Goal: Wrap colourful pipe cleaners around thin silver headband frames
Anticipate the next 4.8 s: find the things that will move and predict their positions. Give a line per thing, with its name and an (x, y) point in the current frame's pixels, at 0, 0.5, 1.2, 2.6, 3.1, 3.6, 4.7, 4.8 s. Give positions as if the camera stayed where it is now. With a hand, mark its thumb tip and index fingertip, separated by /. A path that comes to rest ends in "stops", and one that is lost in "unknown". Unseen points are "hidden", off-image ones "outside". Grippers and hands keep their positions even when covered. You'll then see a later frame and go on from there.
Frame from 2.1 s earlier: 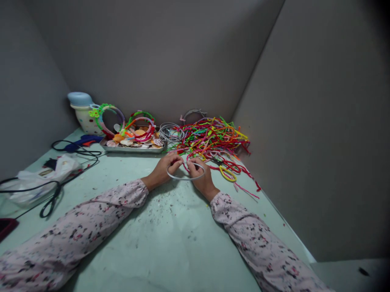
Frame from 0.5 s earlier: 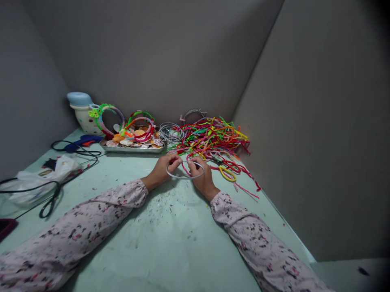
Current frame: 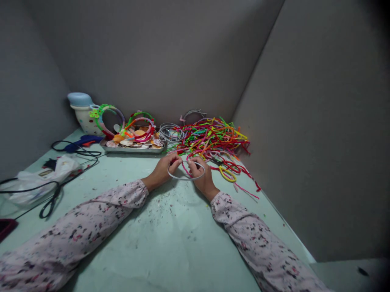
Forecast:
thin silver headband frame: (186, 178) (196, 172) (188, 180) (185, 176) (188, 178) stops
pink pipe cleaner: (185, 169) (189, 166) (185, 170) (188, 178) (189, 176) (189, 175) (192, 170) (192, 170)
left hand: (182, 161)/(181, 165) (184, 161)/(184, 157) (182, 161)/(181, 166) (182, 162)/(178, 168) (181, 164)/(181, 162) stops

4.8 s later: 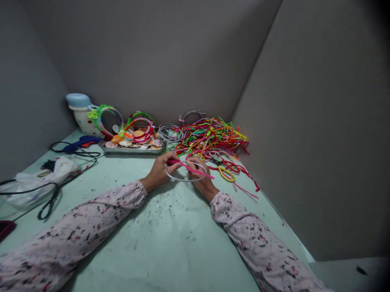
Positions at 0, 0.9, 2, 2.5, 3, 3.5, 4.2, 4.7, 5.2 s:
pink pipe cleaner: (191, 170) (190, 166) (189, 162) (189, 161) (189, 160) (189, 159) (186, 155) stops
right hand: (189, 163)/(186, 166) (188, 166)/(185, 165) (187, 165)/(185, 167) (186, 164)/(184, 165) (186, 164)/(183, 166) (186, 164)/(183, 162) (186, 166)/(186, 155) (189, 161)/(187, 166) (189, 162)/(187, 166)

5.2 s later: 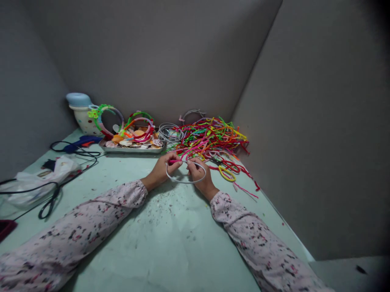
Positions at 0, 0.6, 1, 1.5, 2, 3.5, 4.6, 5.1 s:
pink pipe cleaner: (185, 154) (182, 152) (180, 152) (183, 154) (184, 155) (185, 157) (185, 159) (185, 163)

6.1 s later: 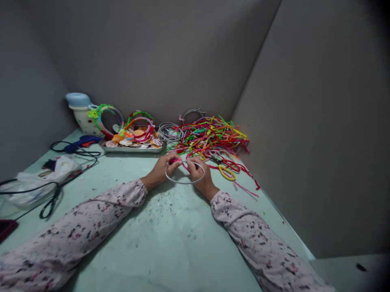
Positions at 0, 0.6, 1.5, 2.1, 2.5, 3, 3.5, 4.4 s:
pink pipe cleaner: (185, 165) (185, 167) (187, 174) (188, 175) (188, 175) (188, 173) stops

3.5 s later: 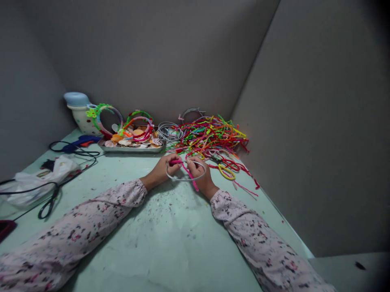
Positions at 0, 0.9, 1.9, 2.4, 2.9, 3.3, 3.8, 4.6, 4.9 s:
thin silver headband frame: (186, 179) (185, 178) (184, 178) (184, 179) (184, 182) (186, 181) (186, 183) (201, 190) (201, 193)
pink pipe cleaner: (188, 173) (188, 172) (189, 166) (188, 164) (185, 154) (186, 156) (182, 151) (188, 160) (188, 161)
right hand: (189, 161)/(187, 165) (189, 161)/(186, 164) (189, 160)/(186, 165) (188, 162)/(185, 165) (187, 161)/(185, 164) (188, 161)/(186, 164) (187, 162)/(185, 165) (194, 159)/(194, 161) (190, 161)/(190, 163)

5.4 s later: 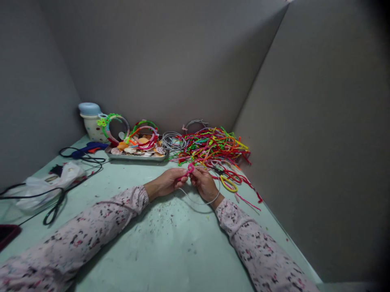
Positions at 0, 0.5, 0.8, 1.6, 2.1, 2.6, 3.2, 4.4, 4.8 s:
thin silver headband frame: (203, 204) (205, 203) (205, 202) (194, 203) (193, 207) (193, 208) (190, 204) (193, 208) (193, 210)
pink pipe cleaner: (190, 170) (190, 169) (188, 169) (182, 159) (182, 160) (183, 159) (181, 160) (181, 165) (182, 167)

